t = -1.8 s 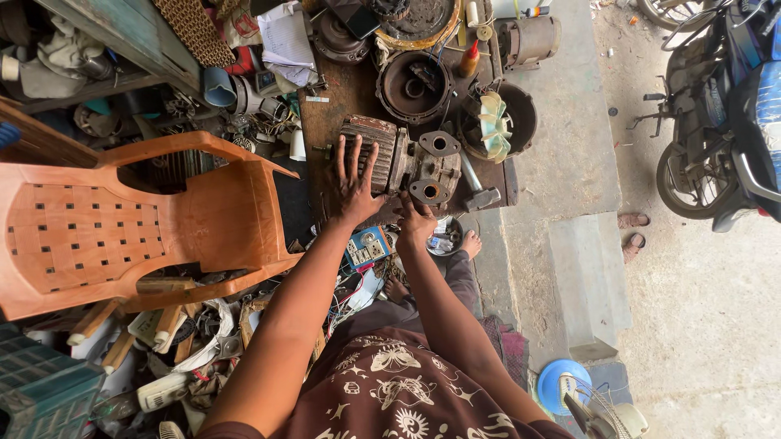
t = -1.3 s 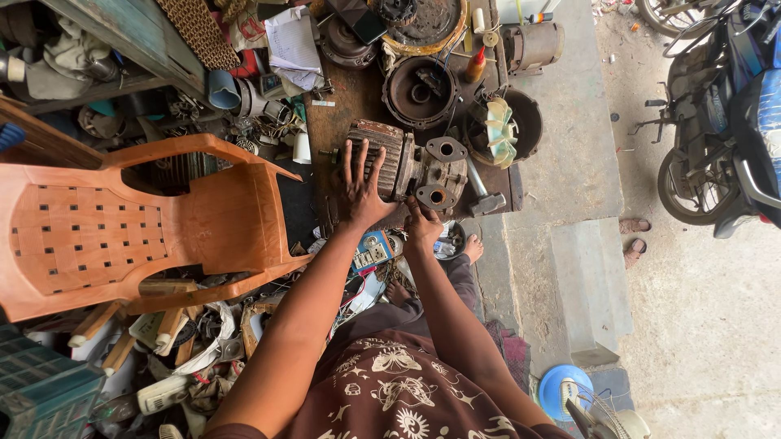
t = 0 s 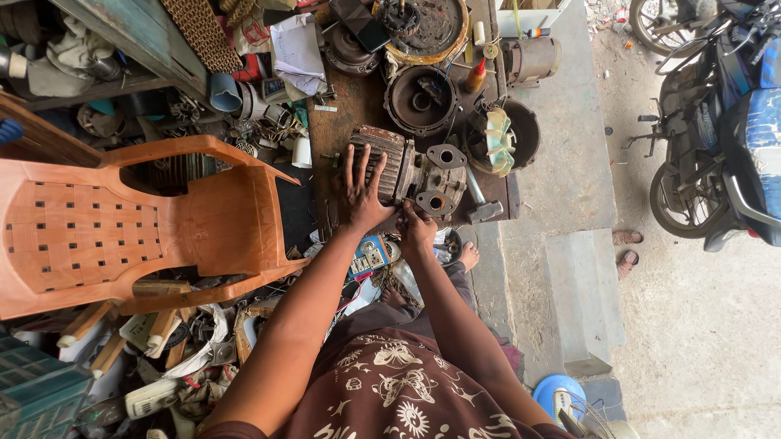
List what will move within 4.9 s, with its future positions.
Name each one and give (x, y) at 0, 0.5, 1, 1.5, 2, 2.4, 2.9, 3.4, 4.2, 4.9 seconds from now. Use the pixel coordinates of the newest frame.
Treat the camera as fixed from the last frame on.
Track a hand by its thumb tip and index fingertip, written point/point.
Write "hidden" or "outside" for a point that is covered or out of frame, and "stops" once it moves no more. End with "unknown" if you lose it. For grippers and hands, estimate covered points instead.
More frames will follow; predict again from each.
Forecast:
ribbed metal pump motor: (405, 172) (404, 172) (404, 170) (397, 179) (385, 183) stops
left hand: (398, 207)/(383, 153) (402, 206)/(382, 152) (408, 208)/(383, 152) (408, 223)/(400, 227) (386, 204)/(396, 209) (387, 198)/(390, 201) (387, 198)/(385, 199) (390, 198)/(390, 204) (389, 196)/(394, 200) (390, 191)/(387, 200)
right hand: (405, 200)/(405, 200) (403, 217)/(405, 206) (433, 203)/(461, 154) (421, 173)/(429, 154) (410, 175)/(411, 156) (407, 170)/(409, 154) stops

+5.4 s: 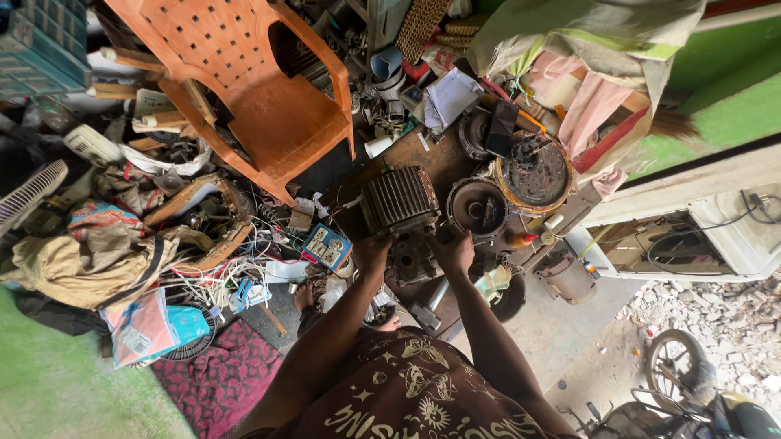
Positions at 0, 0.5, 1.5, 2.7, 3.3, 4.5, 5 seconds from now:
ribbed metal pump motor: (408, 222) (407, 221) (408, 232) (411, 243) (415, 240) (421, 234) (421, 235)
left hand: (397, 232)/(394, 233) (397, 230)/(396, 237) (386, 233)/(378, 242) (419, 193)/(422, 171) (427, 236)/(439, 204) (432, 230)/(444, 198) (433, 231)/(445, 198)
right hand: (427, 237)/(443, 229) (427, 235)/(442, 228) (444, 255)/(458, 256) (454, 290)/(442, 273) (462, 283)/(455, 274) (399, 244)/(393, 242) (397, 243)/(397, 244)

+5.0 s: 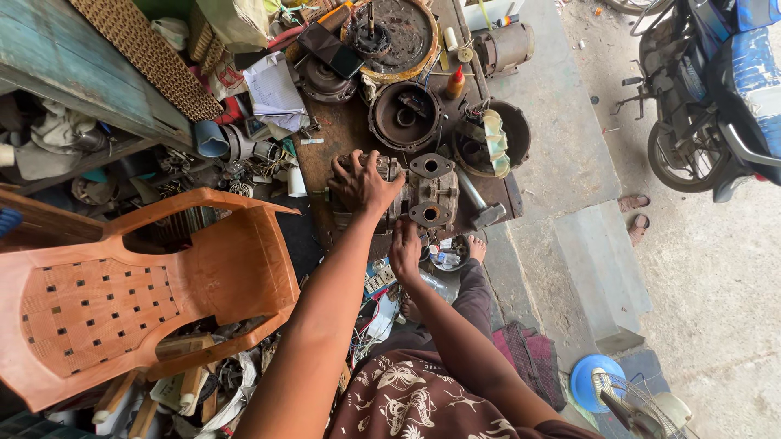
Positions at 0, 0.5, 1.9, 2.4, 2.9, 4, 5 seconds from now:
pale green plastic fan impeller: (494, 143) (494, 143) (494, 143) (494, 143) (494, 143) (502, 132) (410, 126)
left hand: (403, 178)/(374, 151) (402, 178)/(375, 151) (402, 177)/(374, 151) (403, 177)/(375, 151) (403, 176)/(374, 150) (384, 168)/(371, 166) (373, 170)/(368, 172)
right hand: (399, 219)/(400, 219) (402, 213)/(400, 227) (401, 214)/(397, 222) (402, 216)/(399, 222) (399, 215)/(399, 226) (494, 154)/(507, 132) (462, 120)/(458, 103)

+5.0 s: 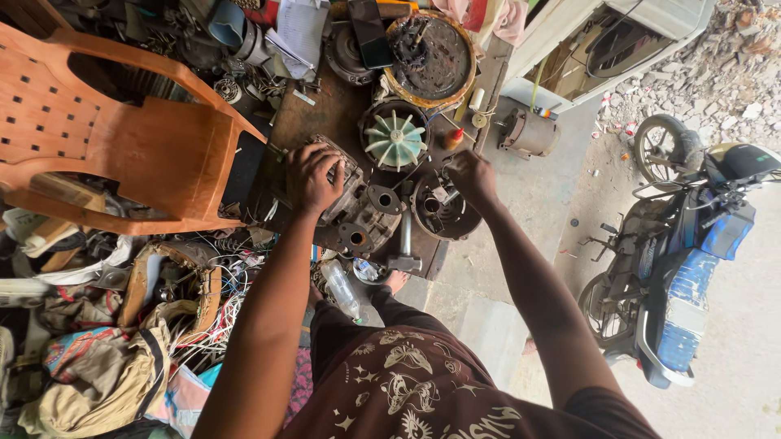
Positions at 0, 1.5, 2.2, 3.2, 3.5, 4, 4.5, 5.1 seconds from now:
left hand: (340, 160)/(336, 158) (341, 162)/(337, 160) (338, 162)/(334, 161) (320, 156)/(326, 143) (312, 152)/(317, 142) (313, 155)/(315, 147) (312, 161)/(313, 153) (311, 163)/(311, 160)
right hand: (447, 169)/(453, 153) (403, 134)/(391, 109) (452, 188)/(455, 186) (444, 190)/(456, 187) (443, 188)/(451, 186) (410, 190)/(413, 182) (368, 200)/(370, 195) (348, 195)/(344, 187)

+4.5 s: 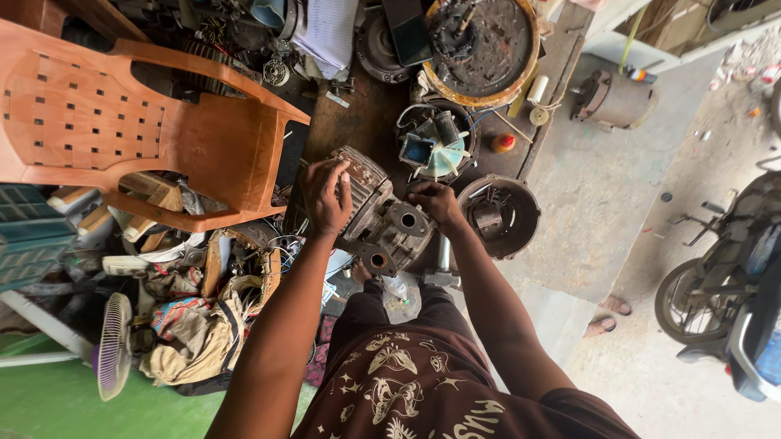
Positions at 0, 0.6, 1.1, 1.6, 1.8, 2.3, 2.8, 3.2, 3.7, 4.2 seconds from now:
right hand: (410, 197)/(413, 192) (390, 191)/(386, 181) (387, 192)/(386, 184) (388, 194)/(385, 182) (392, 194)/(392, 185) (391, 194)/(389, 186) (391, 188)/(389, 179) (389, 186)/(386, 177) (386, 191)/(386, 189) (393, 187)/(394, 190)

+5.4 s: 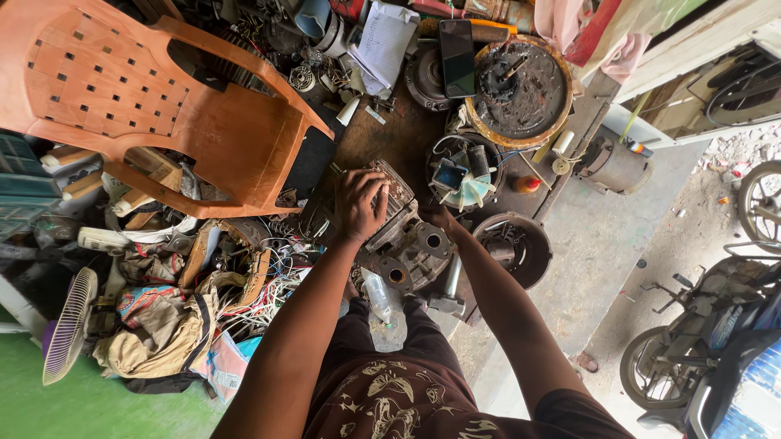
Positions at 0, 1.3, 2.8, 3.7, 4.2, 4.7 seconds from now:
ribbed metal pump motor: (394, 228) (398, 227) (397, 224) (398, 226) (407, 222) (410, 226)
left hand: (386, 186)/(384, 182) (387, 181)/(385, 180) (386, 179)/(383, 176) (391, 175)/(387, 175) (402, 175)/(399, 173) (415, 180)/(414, 178)
right hand: (406, 210)/(407, 209) (409, 207)/(410, 209) (405, 202)/(402, 202) (486, 393)/(489, 358) outside (391, 251)/(387, 244)

